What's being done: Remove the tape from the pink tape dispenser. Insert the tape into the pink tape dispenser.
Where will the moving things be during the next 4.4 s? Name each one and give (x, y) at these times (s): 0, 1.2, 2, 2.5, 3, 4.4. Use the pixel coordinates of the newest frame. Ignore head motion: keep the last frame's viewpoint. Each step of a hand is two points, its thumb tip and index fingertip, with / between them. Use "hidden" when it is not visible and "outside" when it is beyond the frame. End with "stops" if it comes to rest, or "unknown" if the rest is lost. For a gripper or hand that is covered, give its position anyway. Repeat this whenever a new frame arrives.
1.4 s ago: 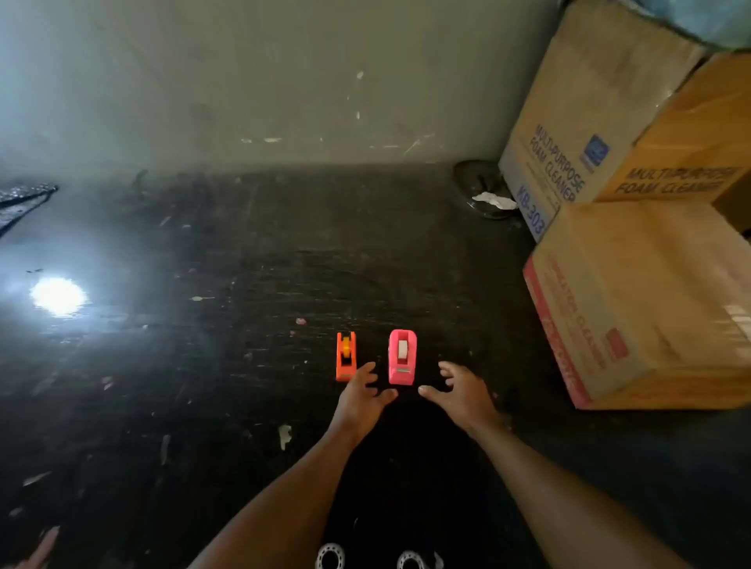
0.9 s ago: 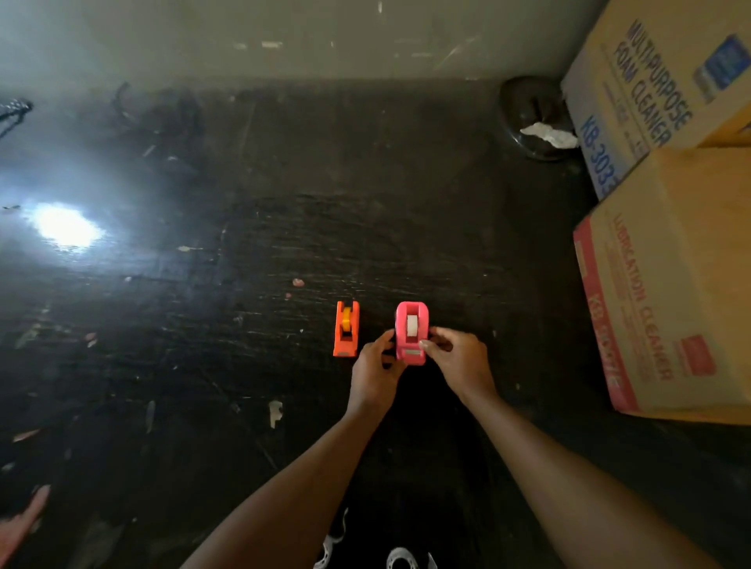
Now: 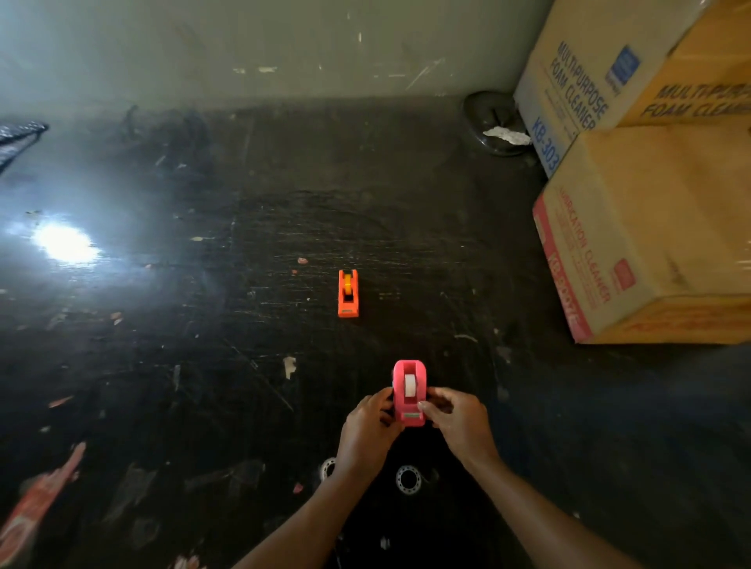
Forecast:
white tape roll: (410, 385) (408, 402) (406, 412) (398, 452) (448, 460) (467, 487)
clear plastic spindle: hidden hidden hidden (393, 434) (398, 436) (397, 463)
left hand: (405, 419)/(396, 385) (406, 431)/(393, 383) (393, 404)/(400, 393) (387, 431)/(396, 429) (389, 431)/(397, 432) (383, 462)/(390, 460)
right hand: (420, 402)/(421, 390) (408, 405)/(405, 384) (409, 414)/(405, 391) (407, 449)/(404, 424) (445, 457)/(450, 431) (408, 499)/(422, 451)

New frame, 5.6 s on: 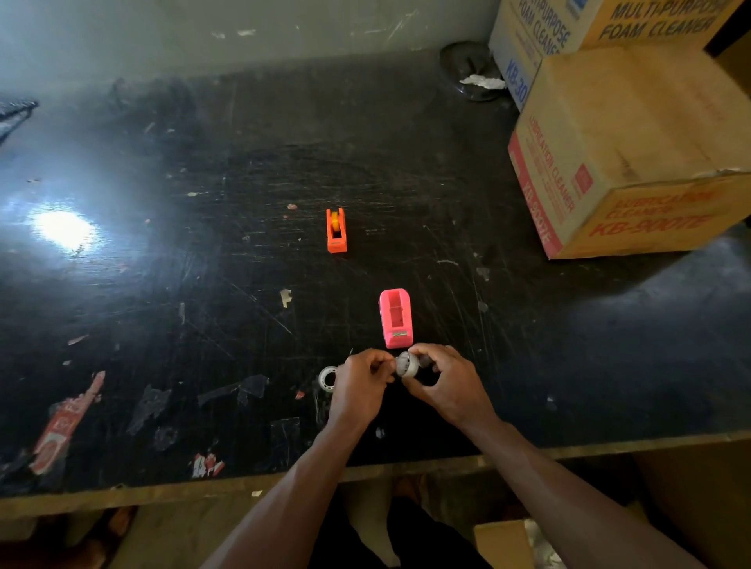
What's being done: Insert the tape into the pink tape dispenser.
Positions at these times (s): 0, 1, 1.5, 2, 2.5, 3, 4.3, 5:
white tape roll with loose end: (407, 365) (409, 352) (408, 348) (398, 309) stops
clear plastic spindle: (395, 365) (399, 353) (397, 348) hidden hidden hidden hidden hidden
left hand: (389, 364)/(397, 360) (394, 354)/(402, 353) (393, 350)/(401, 347) (390, 311)/(392, 312) (384, 308)/(389, 307) (387, 309)/(382, 305) (392, 318)/(392, 297) (392, 321)/(393, 298)
right hand: (404, 378)/(407, 349) (407, 369)/(406, 338) (407, 363)/(403, 331) (403, 317)/(405, 302) (400, 308)/(403, 302) (403, 315)/(405, 307) (398, 305)/(396, 302) (407, 325)/(401, 318)

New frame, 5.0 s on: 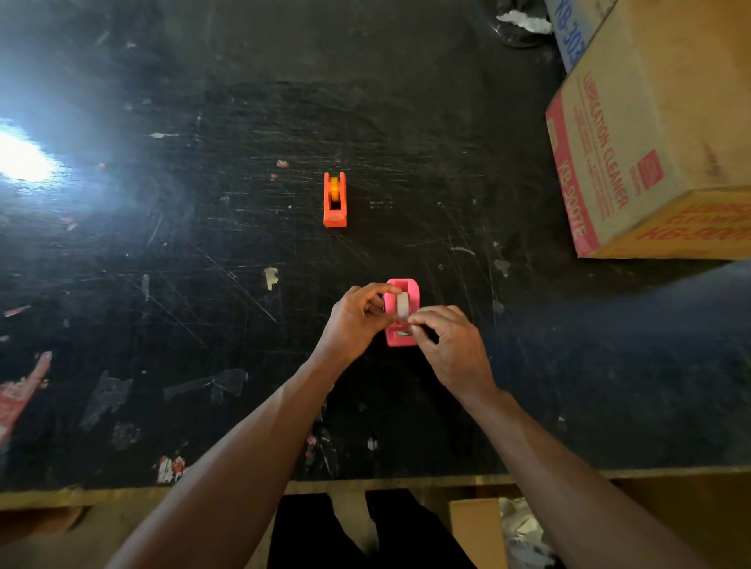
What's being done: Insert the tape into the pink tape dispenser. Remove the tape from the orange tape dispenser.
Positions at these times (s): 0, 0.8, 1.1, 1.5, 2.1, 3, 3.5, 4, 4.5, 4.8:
pink tape dispenser: (402, 313) (403, 313) (404, 313) (404, 312) (403, 312) (403, 312) (410, 268) (407, 193) stops
white tape roll with loose end: (402, 305) (405, 305) (405, 305) (405, 304) (405, 305) (404, 304) (411, 258) (408, 184) stops
left hand: (396, 320)/(399, 293) (395, 320)/(399, 289) (392, 320)/(398, 288) (389, 318)/(397, 288) (389, 317)/(396, 287) (343, 276)/(324, 253) (347, 263)/(309, 232) (348, 262)/(309, 231) (329, 246)/(300, 222) (316, 192)/(313, 186)
right hand: (413, 328)/(407, 318) (417, 333)/(409, 325) (418, 339)/(410, 330) (419, 345)/(411, 333) (418, 356)/(414, 340) (387, 339)/(428, 305) (390, 293)/(430, 271) (391, 215)/(423, 198) (388, 235)/(415, 225) (358, 200)/(360, 192)

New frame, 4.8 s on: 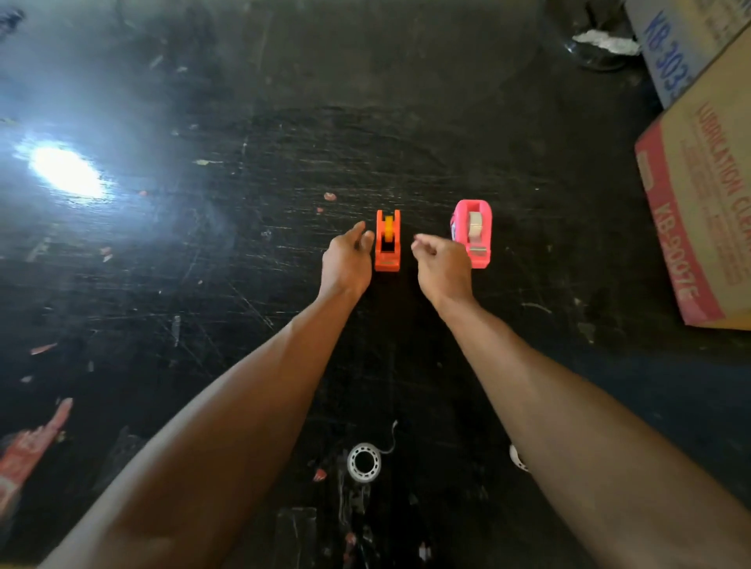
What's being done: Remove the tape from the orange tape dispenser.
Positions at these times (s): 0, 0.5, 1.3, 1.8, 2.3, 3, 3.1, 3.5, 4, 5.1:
orange tape dispenser body: (388, 242) (397, 265) (428, 432) (434, 459) (447, 448) (438, 450) (435, 448) (426, 453) (430, 463) (451, 451)
orange dispenser side cover: (379, 239) (386, 264) (413, 459) (423, 518) (407, 533) (307, 452) (305, 455) (266, 546) stops
yellow tape roll: (388, 229) (395, 253) (425, 419) (432, 446) (441, 432) (430, 434) (427, 433) (416, 438) (422, 443) (367, 402)
left hand: (369, 233)/(363, 224) (383, 258)/(381, 242) (405, 423)/(398, 379) (408, 448)/(405, 398) (392, 440)/(389, 389) (331, 397)/(317, 358) (333, 396)/(312, 357) (359, 423)/(342, 384) (414, 457)/(416, 415) (376, 410)/(363, 364)
right hand: (416, 245)/(417, 234) (408, 262)/(412, 250) (445, 436)/(433, 409) (452, 460)/(439, 431) (457, 449)/(446, 421) (446, 449)/(439, 420) (443, 448)/(437, 418) (432, 452)/(426, 422) (440, 459)/(429, 433) (458, 451)/(456, 423)

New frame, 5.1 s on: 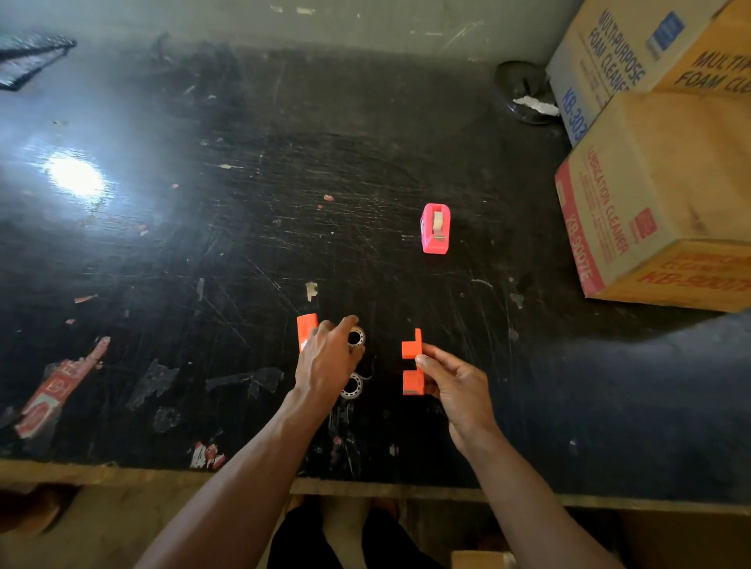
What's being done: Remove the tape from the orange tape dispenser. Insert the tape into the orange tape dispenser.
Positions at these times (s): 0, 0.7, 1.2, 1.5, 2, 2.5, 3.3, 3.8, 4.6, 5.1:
orange tape dispenser body: (415, 363) (410, 371) (410, 371) (412, 362) (411, 358) (417, 353) (412, 357) (419, 348) stops
orange dispenser side cover: (306, 332) (306, 332) (306, 332) (306, 332) (306, 332) (307, 327) (312, 337) (382, 330) (404, 340) (406, 343)
white tape roll with loose end: (351, 386) (351, 385) (385, 355) (404, 346) (408, 340) (414, 338) (409, 342) (416, 334) stops
left hand: (361, 343)/(352, 311) (359, 398)/(346, 362) (388, 364)/(378, 338) (399, 359)/(397, 332) (400, 358)/(400, 327) (335, 344)/(318, 325) (307, 351)/(299, 320) (377, 343)/(371, 310) (394, 355)/(390, 321) (395, 356)/(392, 321)
right hand: (420, 359)/(419, 344) (414, 366)/(413, 351) (415, 366)/(412, 350) (418, 358)/(412, 345) (419, 354)/(413, 342) (423, 350)/(422, 337) (417, 357)/(417, 343) (425, 347)/(424, 333) (430, 344)/(427, 333) (431, 345)/(426, 335)

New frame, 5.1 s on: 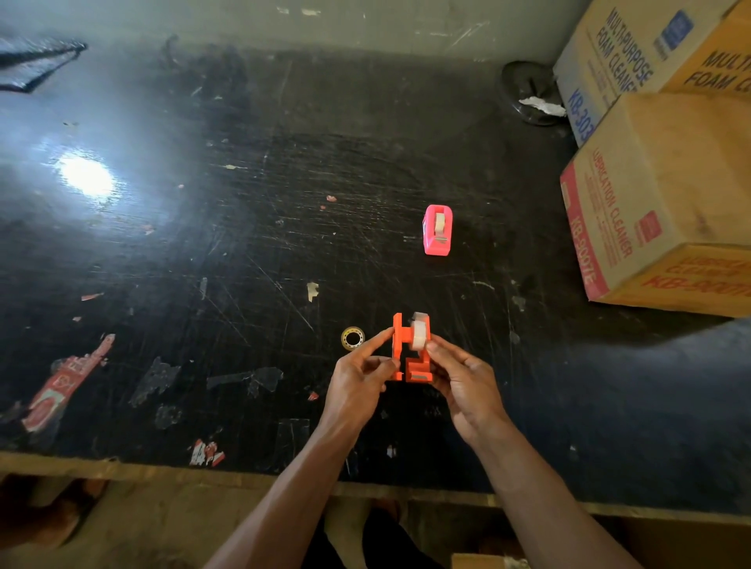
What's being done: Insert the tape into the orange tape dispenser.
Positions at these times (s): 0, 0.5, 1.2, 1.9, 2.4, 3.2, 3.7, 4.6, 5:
orange tape dispenser body: (421, 350) (417, 350) (413, 352) (399, 374) (400, 373) stops
orange dispenser side cover: (398, 346) (401, 345) (400, 347) (390, 372) (389, 369) (391, 365) stops
white tape roll with loose end: (419, 334) (416, 335) (412, 337) (400, 363) (399, 360) (401, 355) (403, 356) stops
left hand: (392, 357)/(390, 323) (396, 358)/(395, 325) (395, 361)/(394, 333) (384, 379)/(389, 357) (395, 381)/(392, 340) (401, 361)/(404, 342) (402, 362)/(401, 341) (395, 370)/(402, 340) (394, 373)/(402, 343)
right hand: (429, 348)/(424, 337) (426, 347)/(422, 335) (424, 350)/(418, 338) (408, 375)/(408, 363) (411, 369)/(407, 358) (402, 352)/(404, 346) (403, 349)/(399, 343) (414, 388)/(410, 376) (415, 402)/(408, 389)

